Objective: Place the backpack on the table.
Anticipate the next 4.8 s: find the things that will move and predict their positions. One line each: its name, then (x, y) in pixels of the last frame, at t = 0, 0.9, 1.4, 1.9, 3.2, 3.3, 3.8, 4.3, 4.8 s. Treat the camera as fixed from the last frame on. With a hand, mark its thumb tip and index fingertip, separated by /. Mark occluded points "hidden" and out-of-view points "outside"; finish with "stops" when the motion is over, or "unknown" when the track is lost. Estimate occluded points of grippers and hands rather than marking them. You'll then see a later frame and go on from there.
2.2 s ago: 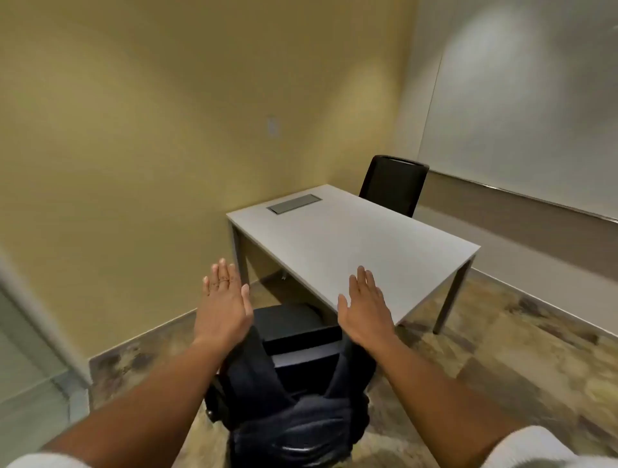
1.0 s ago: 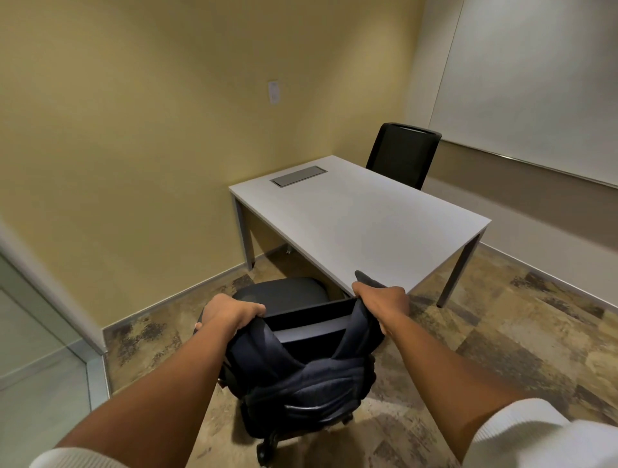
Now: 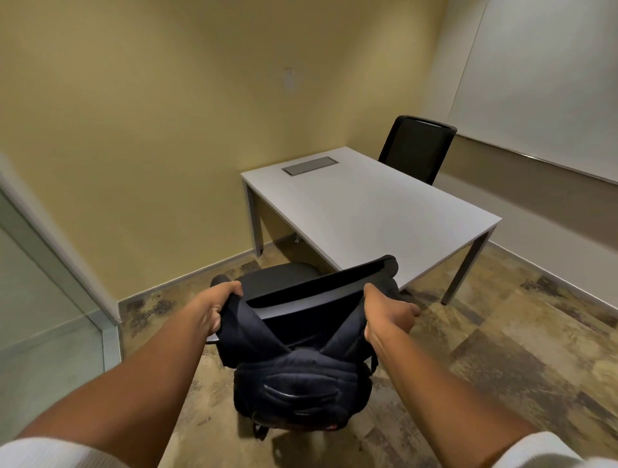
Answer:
black backpack: (301, 381) outside (117, 446) (106, 308) (212, 161) (222, 153) (258, 133) (269, 137) (279, 150)
left hand: (244, 298)/(242, 304) (155, 361)/(164, 383) outside outside (193, 73)/(190, 78) (204, 66)/(201, 71) (259, 50)/(255, 53) (282, 69)/(281, 71) (288, 82)/(292, 81)
right hand: (365, 284)/(397, 306) (230, 376)/(251, 369) (107, 302)/(119, 310) (96, 178)/(107, 185) (217, 77)/(217, 74) (223, 69)/(222, 69) (252, 63)/(251, 62) (261, 84)/(263, 85) (275, 99)/(278, 104)

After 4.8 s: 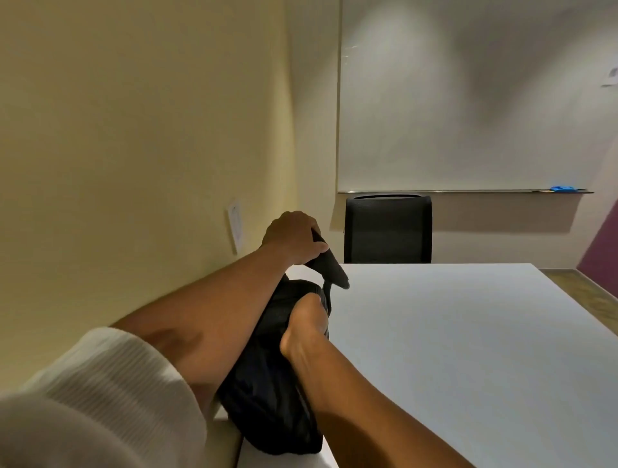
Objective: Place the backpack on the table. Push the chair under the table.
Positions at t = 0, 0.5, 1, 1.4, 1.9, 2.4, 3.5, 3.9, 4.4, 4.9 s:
black backpack: (270, 371) (281, 355) (271, 345) (267, 333) stops
left hand: (325, 243)/(316, 234) (326, 268)/(316, 248) (388, 333)/(356, 300) (534, 422)/(479, 383) outside outside outside unknown
right hand: (304, 299)/(296, 301) (321, 308)/(325, 310) (411, 354)/(409, 319) (607, 418)/(576, 361) outside unknown

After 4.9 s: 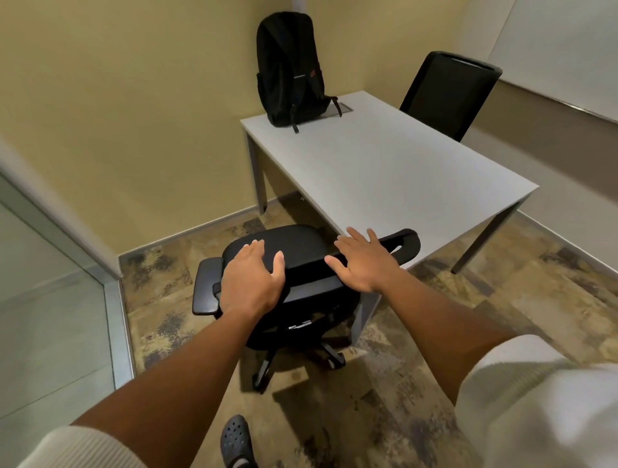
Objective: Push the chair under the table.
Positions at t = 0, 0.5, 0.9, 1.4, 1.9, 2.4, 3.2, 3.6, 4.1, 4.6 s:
black office chair: (299, 291) (290, 285) (284, 266) (277, 245) (272, 225) (267, 204) (258, 175) (260, 166) (254, 155) (243, 145)
left hand: (279, 253)/(258, 239) (252, 237)/(237, 220) (239, 207)/(233, 196) (232, 175)/(230, 174) (234, 150)/(239, 140) (237, 132)/(245, 125) (247, 112)/(257, 108) (254, 108)/(262, 104) (253, 105)/(259, 99) (253, 98)/(264, 92)
right hand: (327, 255)/(335, 241) (296, 245)/(313, 230) (286, 210)/(306, 218) (270, 186)/(294, 197) (261, 164)/(286, 176) (258, 148)/(283, 159) (261, 128)/(283, 141) (270, 125)/(289, 137) (269, 122)/(290, 129) (270, 116)/(291, 117)

